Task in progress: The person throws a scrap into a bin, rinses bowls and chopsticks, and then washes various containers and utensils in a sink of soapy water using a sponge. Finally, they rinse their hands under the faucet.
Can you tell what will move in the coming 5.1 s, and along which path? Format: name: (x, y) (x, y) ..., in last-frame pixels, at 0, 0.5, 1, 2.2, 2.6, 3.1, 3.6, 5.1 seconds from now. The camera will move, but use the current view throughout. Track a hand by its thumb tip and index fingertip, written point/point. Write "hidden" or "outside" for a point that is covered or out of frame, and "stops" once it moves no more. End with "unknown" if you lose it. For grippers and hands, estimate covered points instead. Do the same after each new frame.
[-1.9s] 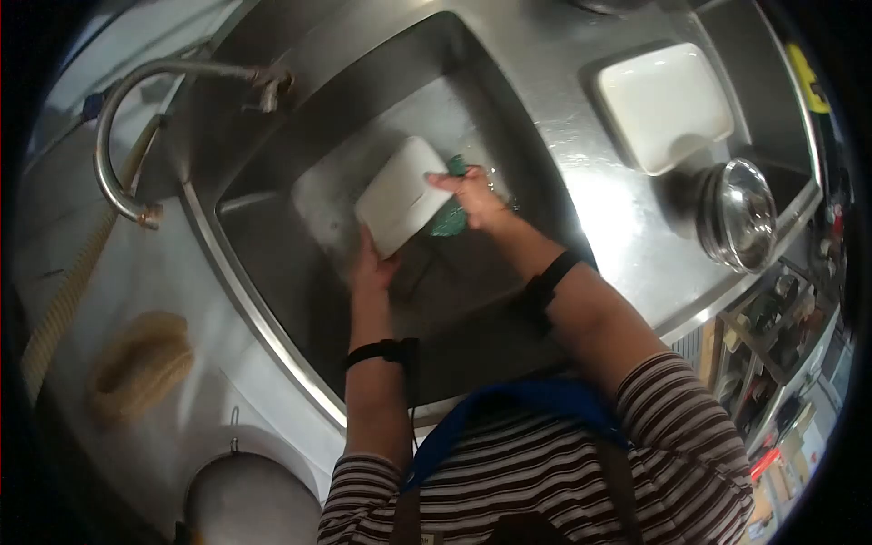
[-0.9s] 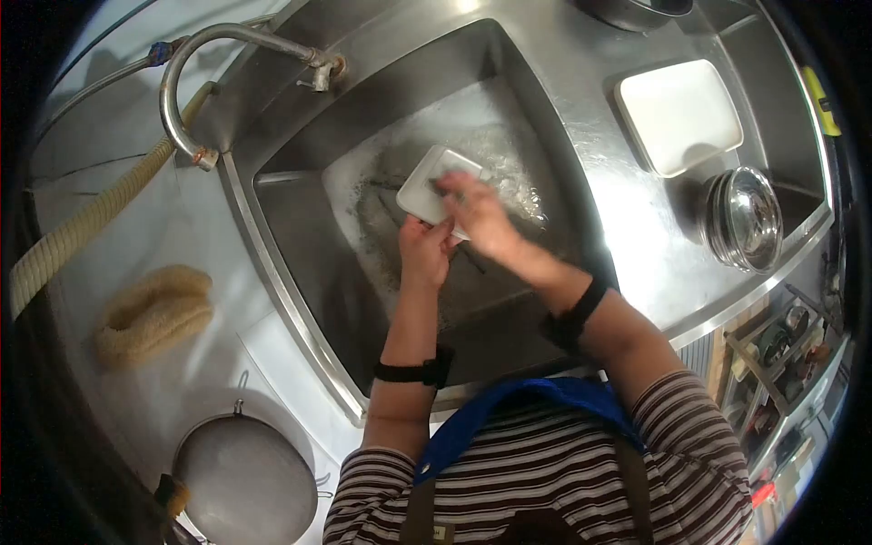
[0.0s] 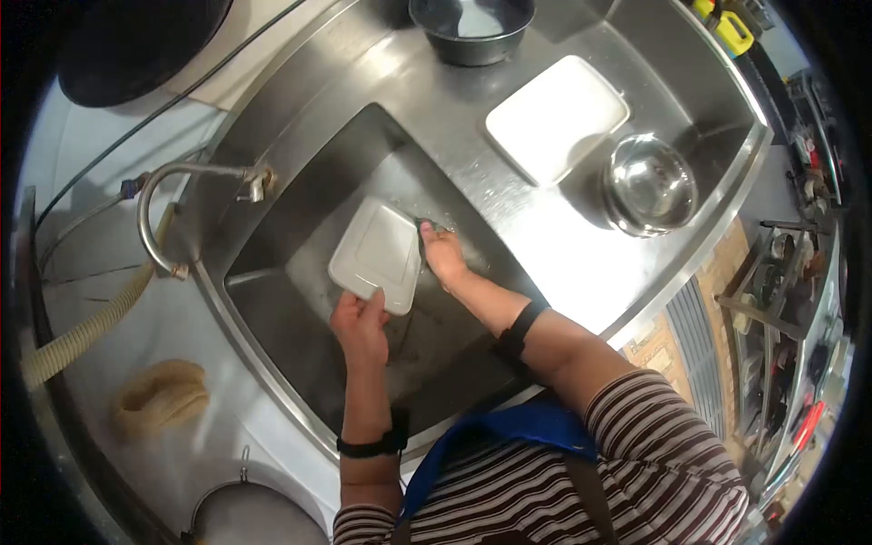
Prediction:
white rectangular tray: (377, 253) (550, 132) (553, 114) stops
green scouring sponge: (425, 228) (434, 237) (441, 245) (406, 220) (431, 228) (413, 214) stops
bunch of dark chopsticks: (349, 277) (349, 277) (349, 277) (349, 277) (360, 312) (364, 306) (441, 356) (462, 270)
left hand: (377, 291)/(373, 275) (496, 178)/(514, 160) (401, 313)/(372, 305) (365, 243)/(363, 233) (349, 310)/(333, 313) (371, 305)/(364, 302) (438, 360)/(438, 353) (399, 264)/(406, 265)
right hand: (420, 233)/(424, 233) (433, 245)/(429, 248) (438, 235)/(440, 235) (420, 208)/(422, 210) (438, 219)/(441, 219) (420, 208)/(422, 207) (439, 229)/(438, 228) (441, 250)/(451, 255)

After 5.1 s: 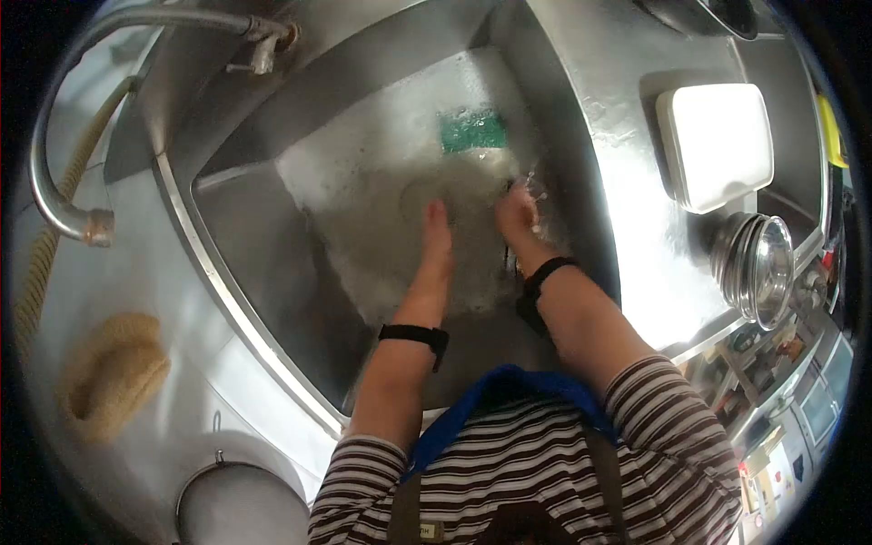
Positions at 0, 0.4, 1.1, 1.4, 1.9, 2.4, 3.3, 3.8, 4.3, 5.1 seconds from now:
bunch of dark chopsticks: (510, 225) (443, 208) (458, 212) (463, 213) (470, 215) (401, 214) (451, 233) (443, 215) (471, 275) hidden
left hand: (441, 200)/(443, 198) (444, 193)/(467, 180) (419, 245)/(435, 231) (438, 228)/(457, 219) (464, 207)/(466, 210) (372, 198)/(383, 201) (456, 219)/(454, 212) (433, 198)/(462, 176) (442, 247)/(455, 208) unknown
right hand: (490, 192)/(496, 198) (426, 205)/(437, 179) (421, 198)/(424, 178) (423, 205)/(438, 180) (481, 210)/(488, 212) (443, 223)/(442, 219) (436, 228)/(441, 218) (424, 203)/(431, 188) (446, 208)/(432, 193) unknown

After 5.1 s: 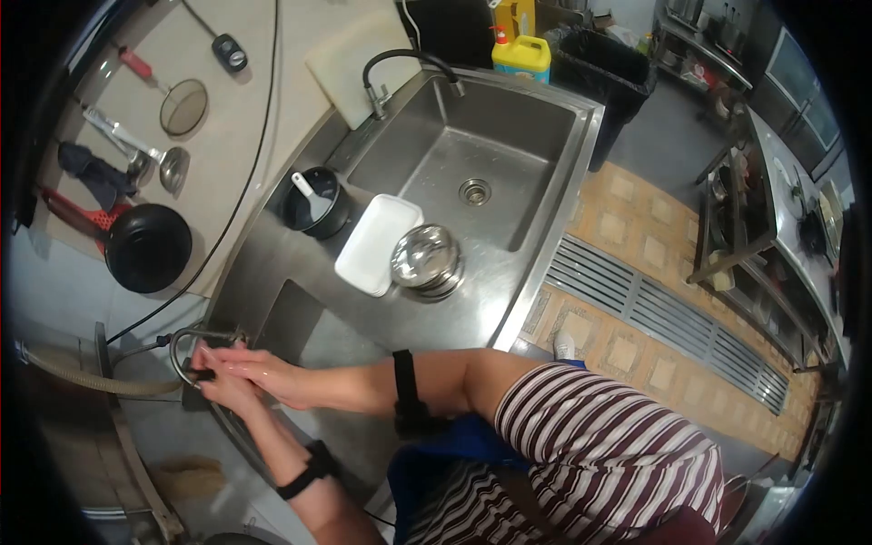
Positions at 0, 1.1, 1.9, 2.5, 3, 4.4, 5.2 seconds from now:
bunch of dark chopsticks: (211, 375) hidden (476, 139) (472, 122) hidden hidden (471, 112)
left hand: (206, 349)/(209, 351) (462, 99)/(466, 97) (417, 97)/(414, 101) (456, 113)/(457, 116) (443, 113)/(440, 118) (445, 120)/(449, 130) (448, 174)/(455, 168)
right hand: (232, 368)/(213, 361) (471, 132)/(467, 134) (460, 140)/(459, 140) (460, 121)/(453, 122) (448, 108)/(439, 117) (449, 111)/(442, 132) (458, 102)/(456, 105)

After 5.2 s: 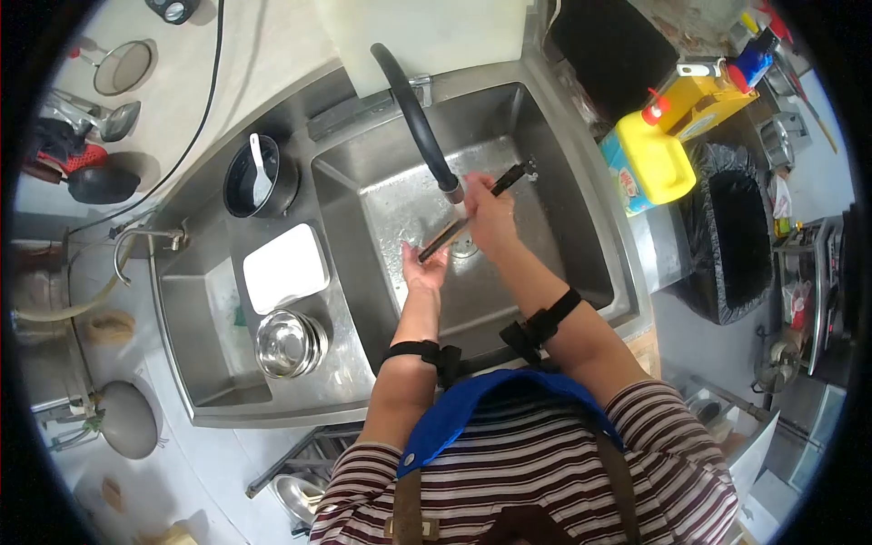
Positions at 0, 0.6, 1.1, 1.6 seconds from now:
bunch of dark chopsticks: (474, 213) (447, 246) (449, 230) (477, 231)
left hand: (409, 238)/(425, 235) (450, 269)/(456, 268) (423, 203)/(448, 198) (461, 201)/(469, 194)
right hand: (470, 185)/(469, 183) (431, 215)/(431, 216) (432, 211)/(438, 192) (452, 188)/(448, 188)

